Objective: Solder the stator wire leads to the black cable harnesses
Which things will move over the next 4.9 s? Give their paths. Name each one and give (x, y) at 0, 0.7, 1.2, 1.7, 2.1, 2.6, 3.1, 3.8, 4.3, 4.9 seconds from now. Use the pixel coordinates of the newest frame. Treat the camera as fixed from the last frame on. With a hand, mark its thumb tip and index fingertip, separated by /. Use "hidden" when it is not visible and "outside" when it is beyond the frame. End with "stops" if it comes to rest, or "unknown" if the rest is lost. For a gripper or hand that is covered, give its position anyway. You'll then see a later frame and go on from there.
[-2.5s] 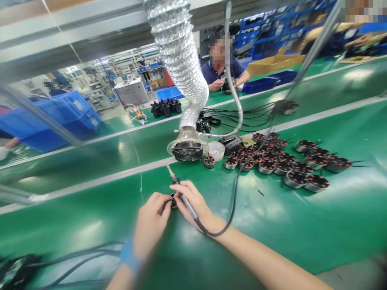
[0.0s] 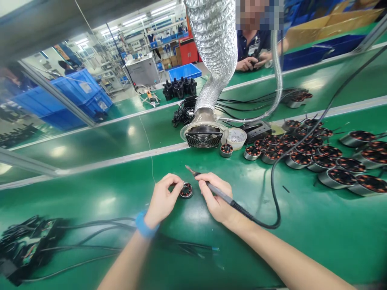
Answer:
soldering iron: (216, 191) (200, 187) (198, 188) (201, 186) (201, 186) (201, 187) (200, 186) stops
round copper-wound motor stator: (186, 190) (190, 185) (190, 184) (192, 184) (192, 185) (191, 185) (191, 184) (190, 185) stops
left hand: (183, 183)/(184, 189) (178, 181)/(179, 187) (187, 179)/(186, 180) (186, 188)/(180, 187) (187, 188)/(179, 187) (187, 189)/(184, 195) (190, 188)/(186, 186) (186, 186)/(182, 192) (190, 191)/(184, 187) (183, 190)/(183, 186)
right hand: (201, 183)/(196, 181) (193, 192)/(186, 175) (194, 191)/(186, 177) (194, 191)/(188, 175) (194, 191)/(188, 176) (195, 189)/(188, 175) (195, 189)/(187, 175) (193, 191)/(186, 177) stops

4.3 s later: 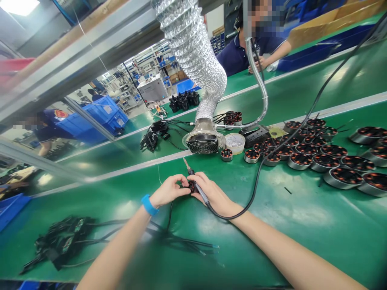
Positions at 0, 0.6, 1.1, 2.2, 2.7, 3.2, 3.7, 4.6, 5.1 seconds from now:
soldering iron: (199, 188) (198, 189) (196, 190) (197, 191) (197, 191) (199, 191) (193, 188) (263, 178) (229, 190)
round copper-wound motor stator: (191, 187) (189, 188) (189, 188) (190, 188) (189, 189) (193, 185) (179, 171) (173, 158) (173, 158)
round copper-wound motor stator: (227, 155) (227, 155) (227, 155) (227, 155) (227, 155) (227, 155) (227, 155) (231, 155) (217, 182)
black harness cable: (170, 216) (170, 218) (169, 221) (169, 223) (168, 221) (165, 221) (156, 214) (146, 207) (146, 207)
left hand: (191, 193)/(187, 189) (186, 193)/(186, 188) (183, 190)/(182, 196) (185, 192)/(181, 194) (185, 192)/(183, 193) (185, 188)/(183, 196) (172, 170)/(174, 173) (231, 163)/(229, 154) (217, 193)/(214, 188)
right hand: (194, 193)/(186, 180) (194, 193)/(185, 180) (195, 193)/(185, 181) (192, 193)/(184, 181) (192, 195)/(185, 181) (188, 192)/(185, 180) (184, 193)/(184, 177) (250, 160)/(253, 154) unknown

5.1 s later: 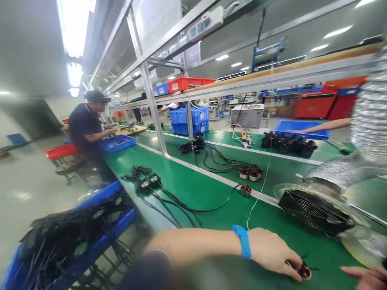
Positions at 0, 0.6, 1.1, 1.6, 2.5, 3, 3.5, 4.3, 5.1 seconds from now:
soldering iron: outside (286, 270) (285, 272) (286, 268) (288, 271) (296, 267) (299, 280) (296, 275) (295, 272)
round copper-wound motor stator: (303, 271) (255, 249) (254, 250) (255, 251) (255, 254) (259, 253) (263, 253) (264, 253) (264, 250)
left hand: (310, 288)/(300, 274) (246, 238)/(240, 244) (263, 238)/(255, 247) (263, 241)/(257, 246) (275, 255)/(269, 261) (286, 274)/outside unknown

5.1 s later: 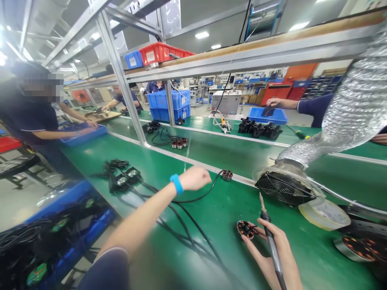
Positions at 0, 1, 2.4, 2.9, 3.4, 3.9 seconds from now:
soldering iron: (272, 246) (273, 241) (281, 226) (281, 241) (272, 248) (277, 247)
round copper-wound motor stator: (246, 230) (249, 228) (249, 229) (249, 229) (254, 229) (258, 230)
black harness cable: hidden hidden (184, 212) (189, 213) stops
left hand: (209, 183)/(207, 187) (230, 241)/(236, 237) (259, 226)/(253, 225) (254, 219)/(247, 225) (246, 213)/(242, 219) (255, 236)/(252, 237)
right hand: (246, 234)/(259, 219) (251, 231)/(261, 218) (253, 221)/(269, 212) (250, 221)/(263, 221) (255, 227)/(258, 223) (255, 231)/(259, 219)

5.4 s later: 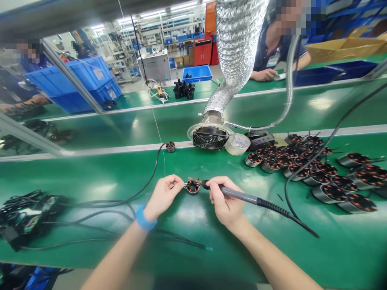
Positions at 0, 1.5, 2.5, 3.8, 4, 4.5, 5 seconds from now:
soldering iron: (237, 195) (204, 187) (197, 189) (192, 190) (197, 189) (196, 193) (207, 196)
round copper-wound motor stator: (192, 187) (192, 186) (181, 187) (182, 185) (182, 184) stops
left hand: (186, 182)/(185, 188) (186, 180)/(184, 187) (182, 182)/(181, 185) (184, 181)/(180, 186) (183, 180)/(179, 186) (178, 180)/(177, 185) (179, 182)/(177, 188)
right hand: (212, 182)/(207, 186) (195, 192)/(193, 171) (187, 184)/(182, 172) (181, 191)/(181, 174) (184, 189)/(186, 173) (183, 184)/(183, 173) (196, 183)/(193, 177)

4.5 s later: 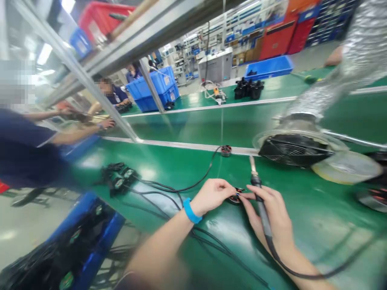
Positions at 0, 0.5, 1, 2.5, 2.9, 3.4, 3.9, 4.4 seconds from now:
soldering iron: (263, 213) (285, 225) (321, 252) (258, 212) (256, 210) (258, 215) (275, 214) (325, 237)
left hand: (238, 191)/(235, 196) (238, 193)/(234, 198) (237, 194)/(234, 199) (235, 191)/(236, 197) (236, 197)/(236, 195) (234, 198)/(233, 201) (238, 190)/(241, 195) (239, 189)/(242, 193)
right hand: (244, 197)/(247, 185) (265, 202)/(264, 193) (282, 221)/(271, 221) (247, 198)/(241, 186) (240, 200)/(238, 185) (242, 200)/(237, 187) (259, 197)/(256, 186) (285, 210)/(273, 212)

